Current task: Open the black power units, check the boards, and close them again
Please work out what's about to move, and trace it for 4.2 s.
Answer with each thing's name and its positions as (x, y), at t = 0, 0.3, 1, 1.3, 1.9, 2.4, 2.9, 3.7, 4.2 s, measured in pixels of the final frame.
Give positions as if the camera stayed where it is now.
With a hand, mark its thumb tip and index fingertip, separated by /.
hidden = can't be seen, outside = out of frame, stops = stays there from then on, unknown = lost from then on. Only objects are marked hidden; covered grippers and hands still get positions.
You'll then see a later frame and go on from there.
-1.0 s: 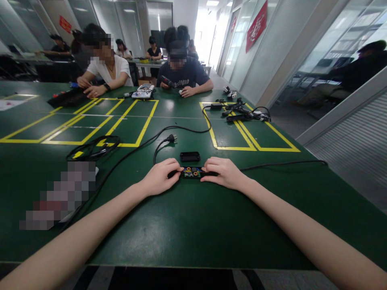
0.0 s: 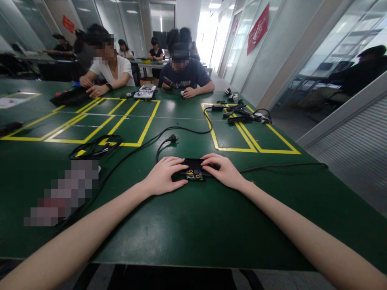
black plastic top cover: (193, 164) (195, 164) (195, 169) (195, 173) (194, 177) (195, 177) (196, 176) (194, 173) (189, 176)
left hand: (186, 181)/(189, 168) (185, 181)/(190, 162) (185, 181)/(191, 161) (185, 182)/(188, 172) (188, 186)/(189, 175) (192, 184)/(186, 180) (194, 184)/(191, 176) (194, 183)/(188, 176) (193, 184)/(187, 178)
right hand: (204, 166)/(201, 167) (204, 167)/(199, 157) (205, 168)/(200, 163) (205, 170)/(200, 169) (201, 183)/(190, 173) (197, 185)/(192, 176) (196, 184)/(195, 175) (196, 181)/(193, 171) (197, 183)/(188, 173)

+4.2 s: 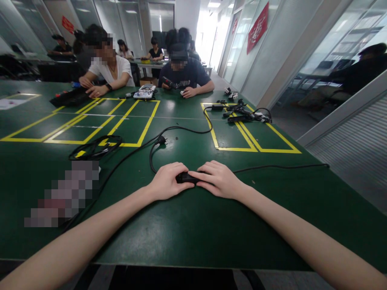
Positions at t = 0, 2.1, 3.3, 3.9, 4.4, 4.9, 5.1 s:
black power unit with circuit board and cord: (190, 178) (272, 144) (272, 145) (271, 145) (277, 143) (262, 146) (227, 154)
black plastic top cover: (189, 176) (271, 139) hidden hidden hidden hidden hidden
black plastic bottom shell: (190, 181) hidden hidden hidden (261, 146) (250, 146) (217, 156)
right hand: (197, 183)/(188, 173) (272, 142)/(275, 142) (263, 142)/(268, 145) (262, 146)/(264, 144) (268, 143)/(270, 140) (253, 147)/(255, 145) (221, 156)/(221, 151)

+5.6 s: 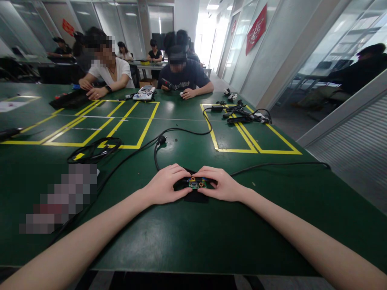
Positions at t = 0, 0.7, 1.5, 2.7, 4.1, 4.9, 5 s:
black power unit with circuit board and cord: (196, 184) (198, 173) (197, 173) (193, 172) (194, 181) (193, 175) (193, 175)
black plastic bottom shell: (196, 197) (196, 197) (196, 197) (196, 197) (196, 197) (194, 179) (194, 179)
left hand: (191, 189)/(193, 180) (189, 185)/(190, 171) (190, 186)/(190, 164) (181, 171)/(182, 172) (177, 175)/(179, 180) (184, 182)/(183, 174) (184, 181)/(183, 174)
right hand: (198, 189)/(191, 179) (199, 177)/(202, 171) (197, 176)/(198, 172) (198, 177)/(193, 165) (211, 178)/(211, 180) (209, 174)/(206, 176) (209, 175)/(208, 176)

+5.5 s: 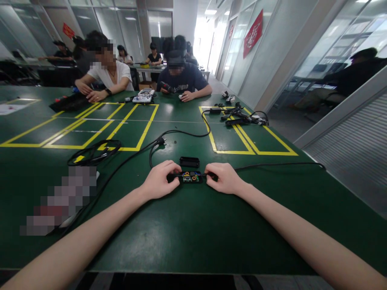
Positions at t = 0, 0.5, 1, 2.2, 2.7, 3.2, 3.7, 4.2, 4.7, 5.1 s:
black plastic top cover: (190, 162) (190, 162) (190, 162) (190, 162) (190, 162) (191, 165) (192, 165) (192, 165) (192, 168) (192, 174)
left hand: (176, 178)/(180, 176) (176, 176)/(178, 178) (177, 177)/(181, 177) (177, 178)/(179, 179) (178, 175)/(179, 171) (184, 183)/(183, 167) (184, 183)/(184, 157) (184, 183)/(185, 159) (183, 183)/(184, 164) (184, 183)/(183, 175)
right hand: (207, 176)/(208, 178) (202, 173)/(202, 179) (203, 174)/(203, 179) (203, 176)/(202, 178) (205, 170)/(201, 172) (200, 168)/(200, 165) (200, 170)/(197, 161) (201, 169)/(198, 161) (203, 164)/(199, 162) (203, 166)/(199, 164)

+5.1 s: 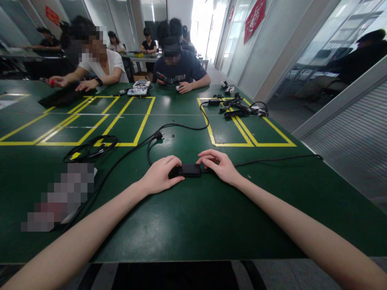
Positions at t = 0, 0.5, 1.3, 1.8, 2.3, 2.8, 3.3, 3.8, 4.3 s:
black power unit with circuit board and cord: (190, 172) (191, 172) (191, 174) (191, 176) (191, 175) (189, 174) (185, 174) (185, 172) (269, 123)
black plastic top cover: (190, 168) (191, 168) (191, 171) (191, 173) (192, 173) (188, 171) (185, 171) (185, 169) (270, 120)
black plastic bottom shell: (190, 176) (191, 175) (191, 177) (191, 178) (191, 178) (190, 178) (186, 177) (185, 176) (265, 125)
left hand: (182, 178)/(181, 169) (184, 175)/(181, 170) (186, 177)/(187, 170) (188, 180)/(187, 173) (190, 180)/(189, 170) (188, 172)/(183, 177) (191, 179)/(183, 172) (189, 176)/(187, 166) (184, 177)/(190, 169)
right hand: (201, 160)/(198, 158) (197, 177)/(188, 166) (196, 175)/(188, 170) (191, 180)/(189, 172) (191, 181)/(189, 169) (196, 176)/(187, 166) (195, 176)/(185, 168) (195, 179)/(184, 166) (263, 127)/(270, 116)

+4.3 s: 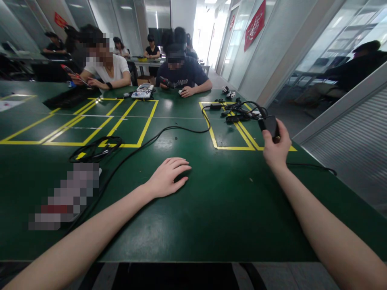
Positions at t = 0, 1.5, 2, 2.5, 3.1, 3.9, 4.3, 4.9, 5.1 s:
black power unit with circuit board and cord: (270, 127) (260, 143) (268, 141) (252, 144) (192, 181) (195, 176) (191, 174) (190, 170) (190, 167)
black plastic top cover: (271, 125) (263, 137) hidden hidden hidden (191, 165) (191, 158) stops
black plastic bottom shell: (266, 129) (255, 145) (257, 144) (243, 144) (195, 194) (192, 185) stops
left hand: (187, 178)/(193, 171) (186, 179)/(191, 176) (186, 179)/(190, 177) (187, 179)/(189, 178) (193, 191)/(192, 179) (188, 176)/(187, 175) (183, 172)/(185, 173) (183, 167)/(183, 166) (183, 164)/(183, 163)
right hand: (265, 131)/(271, 120) (267, 139)/(265, 143) (261, 143)/(274, 133) (242, 147)/(246, 143) (194, 188)/(188, 179) (196, 183)/(187, 169) (197, 179)/(189, 165) (195, 175)/(190, 164) (192, 171)/(192, 159)

